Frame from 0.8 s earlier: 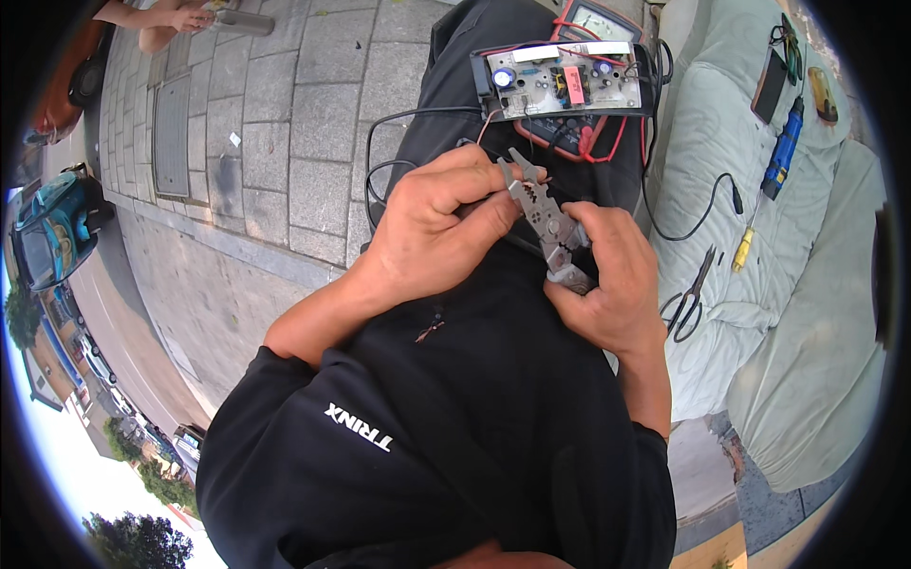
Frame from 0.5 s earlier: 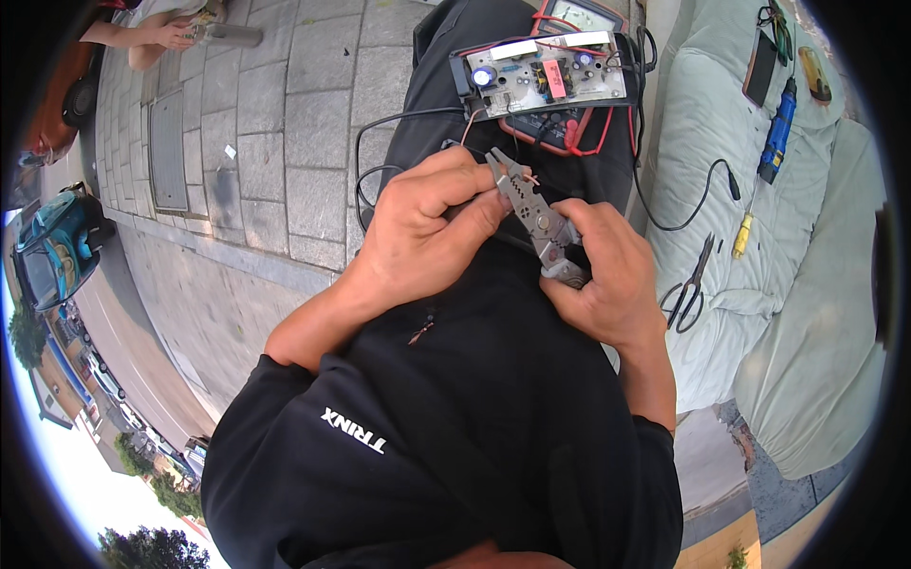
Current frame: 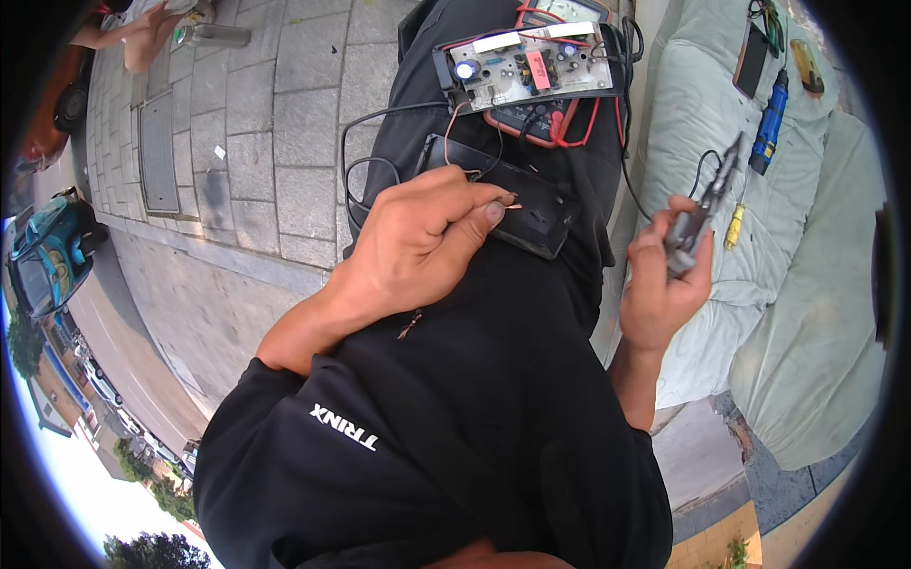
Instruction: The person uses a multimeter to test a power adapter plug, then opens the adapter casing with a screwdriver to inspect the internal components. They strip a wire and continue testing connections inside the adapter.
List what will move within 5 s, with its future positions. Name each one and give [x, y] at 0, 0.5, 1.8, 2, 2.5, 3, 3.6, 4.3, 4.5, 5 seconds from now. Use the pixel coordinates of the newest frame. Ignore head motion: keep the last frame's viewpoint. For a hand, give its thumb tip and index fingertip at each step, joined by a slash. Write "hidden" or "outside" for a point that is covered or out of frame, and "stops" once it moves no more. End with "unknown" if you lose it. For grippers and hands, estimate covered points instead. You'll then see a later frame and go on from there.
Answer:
metal wire stripper pliers: [703, 211] [750, 267] [722, 272] stops
black cable with stripped wire ends: [343, 154] [340, 150] [422, 104] [406, 103] [380, 101] [339, 131] [374, 114] [373, 126] [390, 113] [387, 119]
left hand: [494, 212]/[503, 198] [482, 190]/[494, 179] [451, 231]/[427, 179] [452, 251]/[428, 183] [453, 207]/[462, 162] [452, 194]/[457, 165] [398, 188]/[409, 183] [304, 148]/[323, 170] [321, 146]/[344, 155] [336, 139]/[356, 152]
right hand: [649, 256]/[675, 217] [733, 257]/[755, 276] [473, 221]/[457, 217] [472, 241]/[457, 241] [484, 189]/[470, 198] [477, 179]/[472, 182] [651, 170]/[649, 163] [718, 244]/[722, 240] [748, 288]/[750, 285] [729, 277]/[727, 275]

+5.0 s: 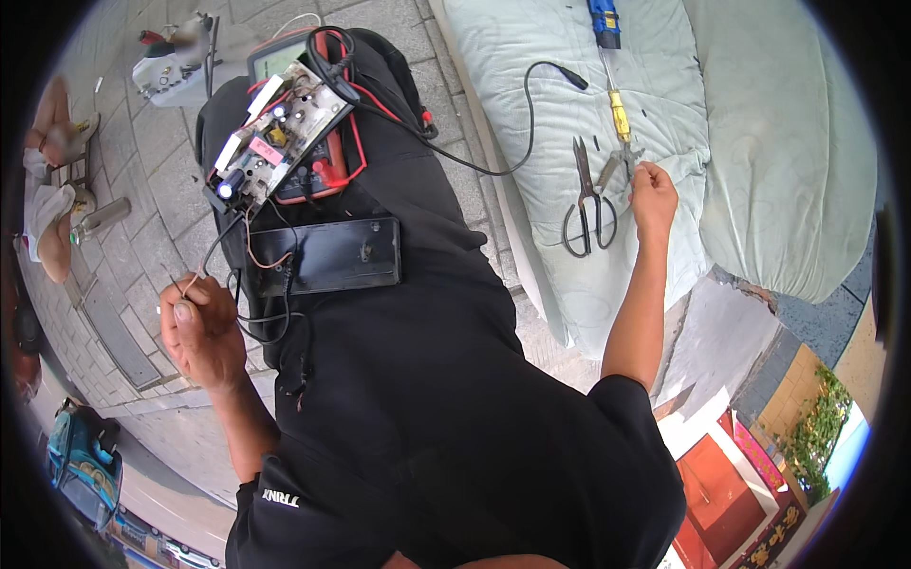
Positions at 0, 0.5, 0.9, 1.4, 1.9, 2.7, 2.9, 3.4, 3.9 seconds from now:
black cable with stripped wire ends: [208, 260] [176, 288] [185, 275] [183, 269] [215, 230] [211, 229] [216, 224] [188, 303] [176, 298]
left hand: [181, 302]/[205, 296] [210, 288]/[235, 281] [230, 279]/[244, 276] [227, 268]/[243, 268] [206, 253]/[232, 251] [183, 240]/[210, 239] [187, 240]/[215, 235] [116, 294]/[124, 294] [98, 321]/[104, 322]
right hand: [644, 171]/[643, 170] [596, 94]/[594, 88] [494, 3]/outside outside [534, 37]/[535, 36] [448, 62]/[450, 71] [448, 54]/[448, 54] [450, 102]/[450, 87] [676, 523]/outside

